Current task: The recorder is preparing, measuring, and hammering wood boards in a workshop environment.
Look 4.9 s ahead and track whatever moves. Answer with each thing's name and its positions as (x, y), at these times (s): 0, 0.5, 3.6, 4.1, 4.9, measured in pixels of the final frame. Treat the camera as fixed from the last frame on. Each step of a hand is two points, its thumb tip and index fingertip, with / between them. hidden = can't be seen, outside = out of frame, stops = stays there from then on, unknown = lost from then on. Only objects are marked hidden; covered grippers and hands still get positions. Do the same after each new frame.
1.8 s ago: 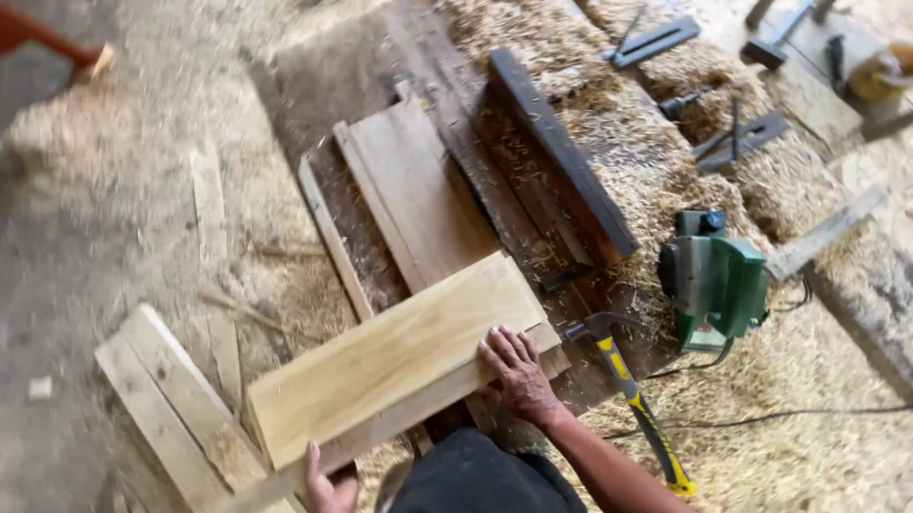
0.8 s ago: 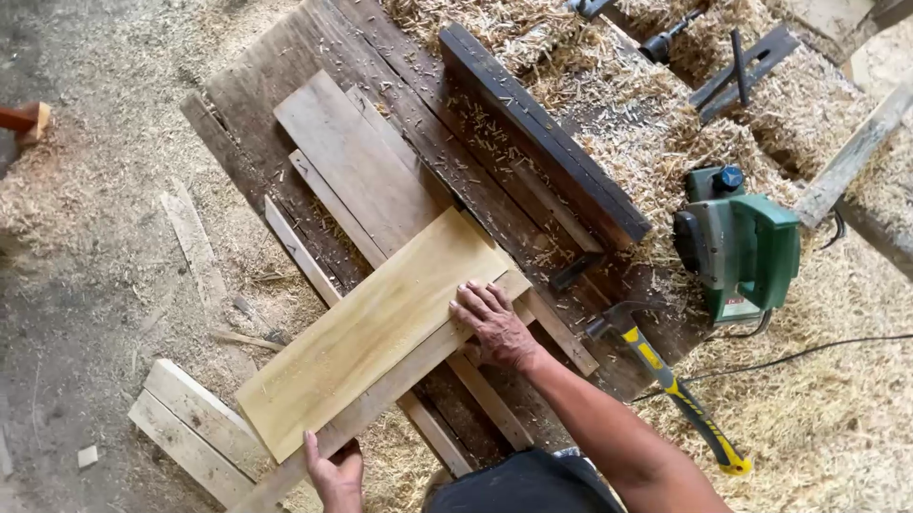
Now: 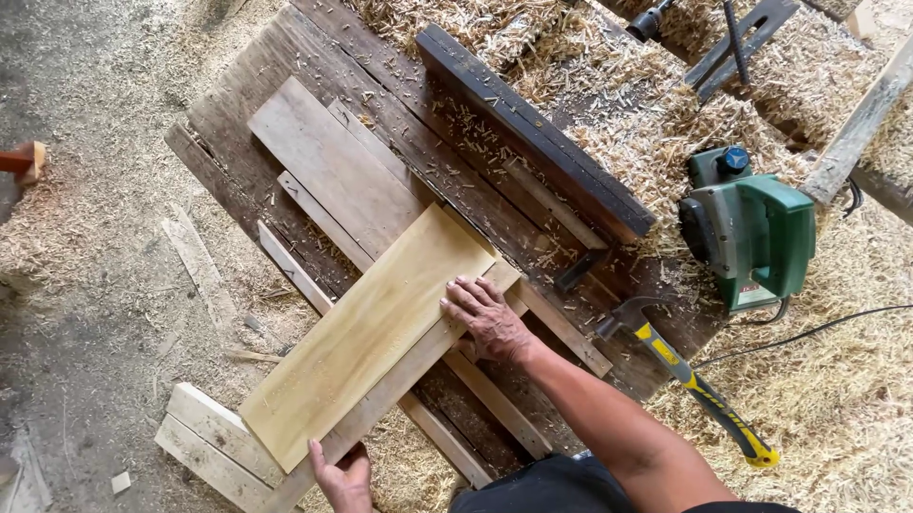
wide pale wooden boards: (368, 335) (376, 325) (343, 260) stops
wooden saw sled with long fence strip: (382, 221) (376, 227) (268, 462) stops
left hand: (310, 438)/(320, 427) (310, 439)/(318, 430) (410, 501)/(410, 492) (376, 459)/(363, 454) (280, 450)/(286, 449)

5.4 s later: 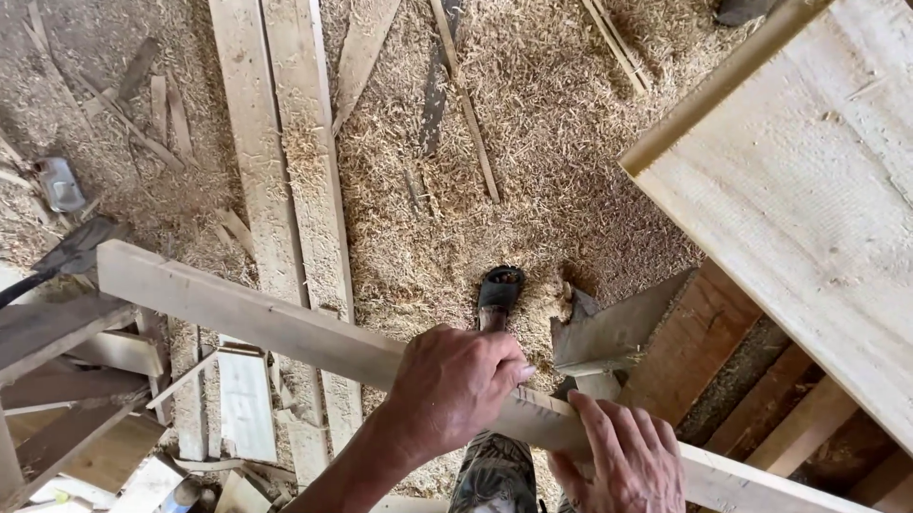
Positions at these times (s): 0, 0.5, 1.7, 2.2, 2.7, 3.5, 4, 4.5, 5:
wide pale wooden boards: (806, 214) (806, 214) (806, 214) (806, 214) (806, 214) (806, 214) (806, 214) (806, 214) (779, 277)
yellow and black claw hammer: hidden hidden outside outside (810, 418) (784, 431) outside outside outside
left hand: (525, 368)/(516, 375) (526, 376)/(507, 386) (471, 396)/(452, 347) (481, 328)/(469, 298) (523, 352)/(532, 322) (509, 350)/(519, 335) (553, 417)/(557, 428) (700, 356)/(680, 314) (682, 227)/(688, 229)
right hand: (556, 453)/(578, 382) (555, 455)/(575, 389) outside unknown

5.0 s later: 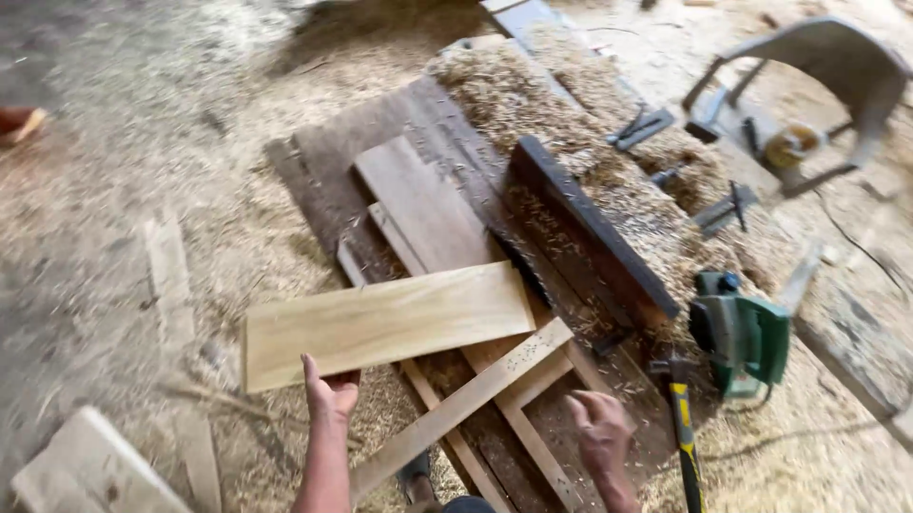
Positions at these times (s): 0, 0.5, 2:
wide pale wooden boards: (388, 323) (339, 353) (615, 208)
left hand: (299, 353)/(321, 346) (179, 395)/(207, 357) outside/(314, 502)
right hand: (578, 398)/(584, 395) (539, 397)/(527, 372) (595, 375)/(582, 353)

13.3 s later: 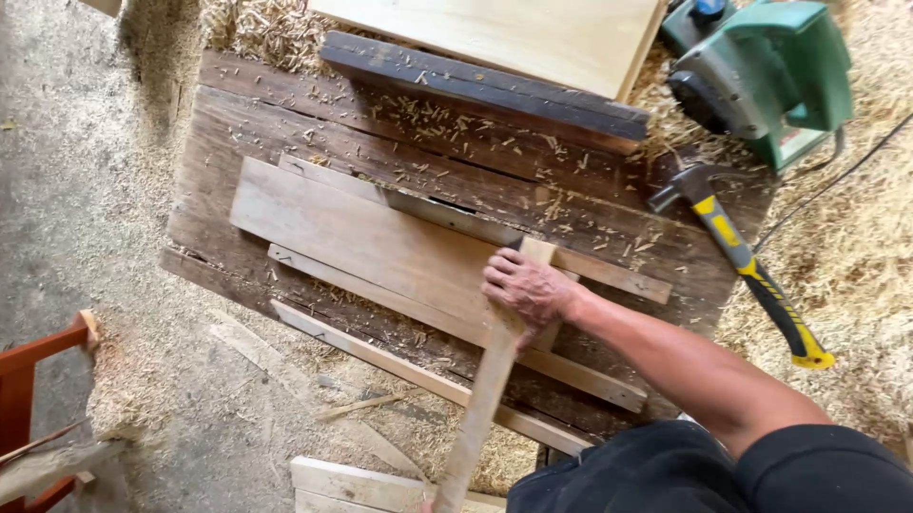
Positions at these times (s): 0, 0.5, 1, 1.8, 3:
wooden saw sled with long fence strip: (435, 278) (489, 284) (476, 296) (455, 306) (455, 306)
flat metal blade tool: hidden hidden hidden (832, 372) outside
right hand: (522, 357)/(493, 285) (563, 310)/(564, 294) (558, 346)/(578, 320) (750, 268)/(736, 291) (863, 439)/(825, 419)

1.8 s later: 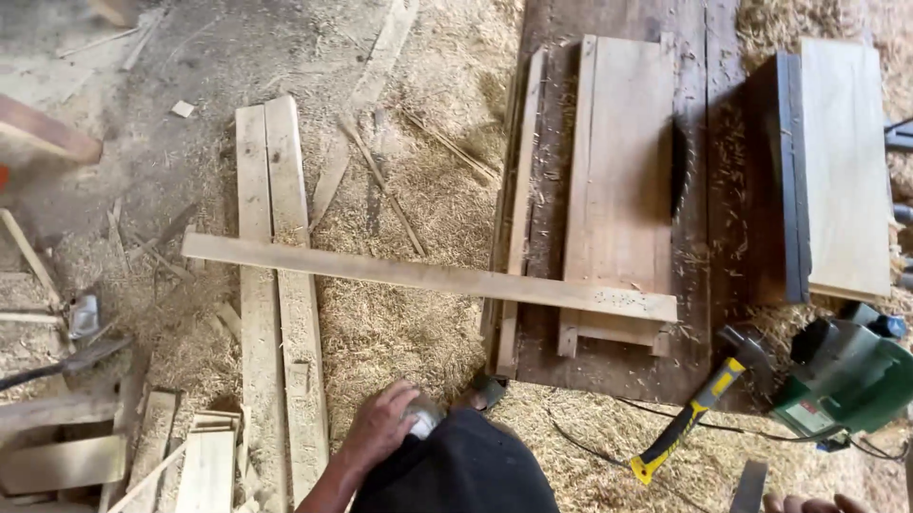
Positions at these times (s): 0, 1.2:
flat metal blade tool: (749, 487) (608, 511)
left hand: (415, 412)/(413, 387) (413, 439)/(409, 407)
right hand: (824, 417)/(782, 418) outside/(707, 495)

